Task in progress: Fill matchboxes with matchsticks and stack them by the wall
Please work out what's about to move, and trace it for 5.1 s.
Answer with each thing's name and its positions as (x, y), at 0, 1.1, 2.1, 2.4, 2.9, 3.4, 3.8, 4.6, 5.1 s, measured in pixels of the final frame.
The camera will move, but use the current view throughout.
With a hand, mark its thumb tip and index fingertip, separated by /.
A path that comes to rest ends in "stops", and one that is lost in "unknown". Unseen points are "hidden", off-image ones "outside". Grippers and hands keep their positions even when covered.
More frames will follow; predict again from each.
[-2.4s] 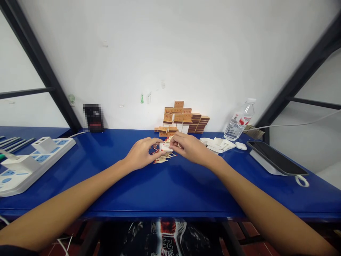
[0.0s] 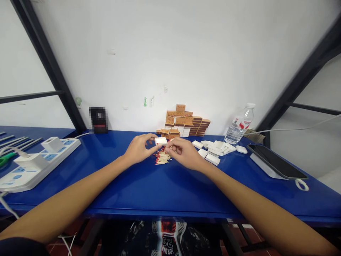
white matchbox tray: (161, 141) (160, 139) (160, 140) (160, 140) (160, 140) (164, 145) (165, 148) stops
small bunch of red-tipped matchsticks: hidden hidden hidden hidden (167, 155) (168, 145) (166, 148) stops
left hand: (161, 146)/(159, 139) (160, 145)/(157, 137) (161, 145)/(158, 137) (161, 145)/(158, 138) (160, 145)/(157, 138) (163, 151)/(161, 143) stops
right hand: (167, 149)/(166, 152) (163, 165)/(166, 163) (163, 165)/(166, 163) (163, 165)/(168, 164) (167, 157)/(171, 159) (171, 146)/(172, 147) stops

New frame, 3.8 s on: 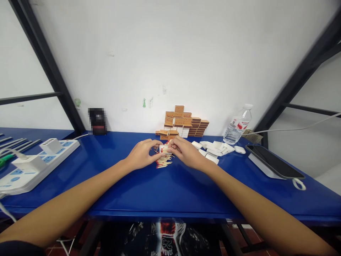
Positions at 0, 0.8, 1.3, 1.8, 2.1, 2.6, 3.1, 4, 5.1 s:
white matchbox tray: (165, 149) (165, 149) (165, 149) (165, 150) (163, 145) (160, 141) (160, 142) (167, 149) (166, 150)
left hand: (165, 154)/(163, 146) (165, 154)/(163, 146) (164, 153)/(163, 145) (165, 155)/(165, 146) (163, 150)/(161, 141) (160, 144)/(156, 139) (160, 145)/(156, 140) (166, 155)/(163, 147) (166, 154)/(163, 147)
right hand: (169, 149)/(170, 149) (170, 148)/(170, 150) (170, 147)/(170, 149) (169, 150)/(169, 151) (169, 148)/(169, 149) (167, 160)/(170, 160) (169, 164)/(173, 165) (170, 148)/(173, 150) (171, 149)/(171, 149)

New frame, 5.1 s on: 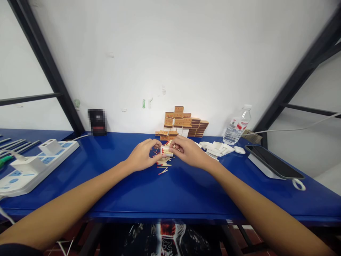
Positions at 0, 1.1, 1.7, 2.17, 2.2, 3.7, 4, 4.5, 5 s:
white matchbox tray: (166, 151) (164, 146) (163, 145) (166, 149) (166, 149) (159, 140) (160, 141) (163, 146) (167, 151)
red-tipped matchstick: (163, 172) (163, 172) (164, 166) (168, 149) (169, 149) hidden hidden hidden hidden
left hand: (166, 155)/(162, 148) (164, 151)/(159, 146) (163, 149)/(158, 144) (166, 155)/(163, 148) (166, 155)/(163, 148) (158, 144)/(155, 139) (160, 146)/(156, 140) (162, 150)/(159, 144) (166, 156)/(165, 148)
right hand: (171, 149)/(171, 150) (168, 154)/(170, 156) (168, 161)/(171, 164) (170, 149)/(171, 151) (169, 150)/(171, 151) (167, 165)/(170, 163) (171, 164)/(171, 166) (173, 149)/(174, 151) (171, 149)/(171, 150)

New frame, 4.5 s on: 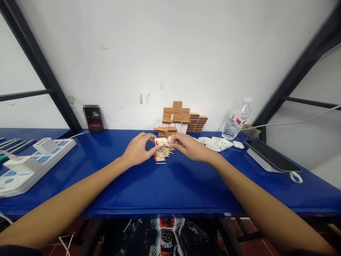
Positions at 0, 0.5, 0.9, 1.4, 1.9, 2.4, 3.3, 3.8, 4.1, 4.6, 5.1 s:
white matchbox tray: (161, 142) (165, 147) (157, 138) (158, 140) (158, 140) (159, 141) (160, 142) (166, 149) stops
left hand: (161, 147)/(157, 141) (164, 152)/(163, 144) (157, 142)/(153, 138) (158, 144)/(154, 140) (158, 144)/(154, 141) (158, 145)/(154, 141) (159, 146)/(156, 142) (165, 154)/(164, 146) stops
right hand: (171, 145)/(172, 147) (169, 146)/(169, 146) (164, 157)/(165, 157) (162, 163)/(163, 162) (164, 163)/(165, 163) (167, 161)/(169, 163) (173, 148)/(175, 151) (169, 147)/(170, 147) stops

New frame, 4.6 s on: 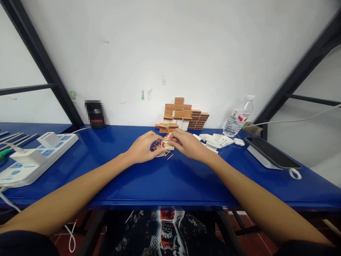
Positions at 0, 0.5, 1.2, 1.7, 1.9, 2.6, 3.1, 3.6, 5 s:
white matchbox tray: (167, 144) (167, 145) (162, 138) (163, 139) (163, 139) (166, 143) (157, 132) (160, 136) (162, 136)
red-tipped matchstick: (170, 156) (170, 156) (170, 156) (168, 156) (169, 156) (167, 143) hidden hidden hidden
left hand: (166, 150)/(165, 141) (166, 150)/(165, 141) (162, 143)/(159, 138) (162, 143)/(160, 139) (162, 143)/(159, 138) (167, 150)/(164, 142) (156, 136)/(152, 132) (160, 141)/(156, 136) (161, 140)/(158, 135)
right hand: (170, 142)/(171, 143) (169, 143)/(170, 144) (170, 145)/(170, 146) (172, 155)/(169, 155) (172, 157)/(170, 158) (170, 144)/(170, 146) (170, 154)/(169, 155) (169, 156)/(170, 157) (169, 137)/(169, 138)

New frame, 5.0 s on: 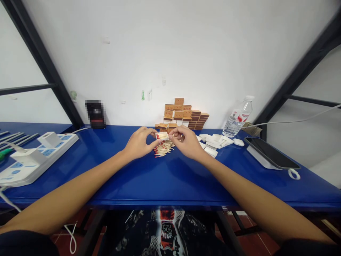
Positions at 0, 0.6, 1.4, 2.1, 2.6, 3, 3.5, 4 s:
white matchbox tray: (162, 136) (158, 132) (157, 133) (164, 141) (164, 141) (164, 141) (157, 131) (159, 133)
left hand: (161, 140)/(158, 135) (157, 136)/(153, 132) (157, 137)/(153, 133) (163, 146)/(162, 140) (163, 145)/(162, 140) (163, 145)/(162, 140) (157, 135)/(153, 132) (158, 136)/(154, 133)
right hand: (169, 137)/(169, 138) (161, 157)/(165, 155) (166, 148)/(168, 150) (169, 143)/(170, 144) (169, 143)/(169, 143) (169, 142)/(169, 143) (163, 149)/(167, 151) (162, 155)/(164, 155)

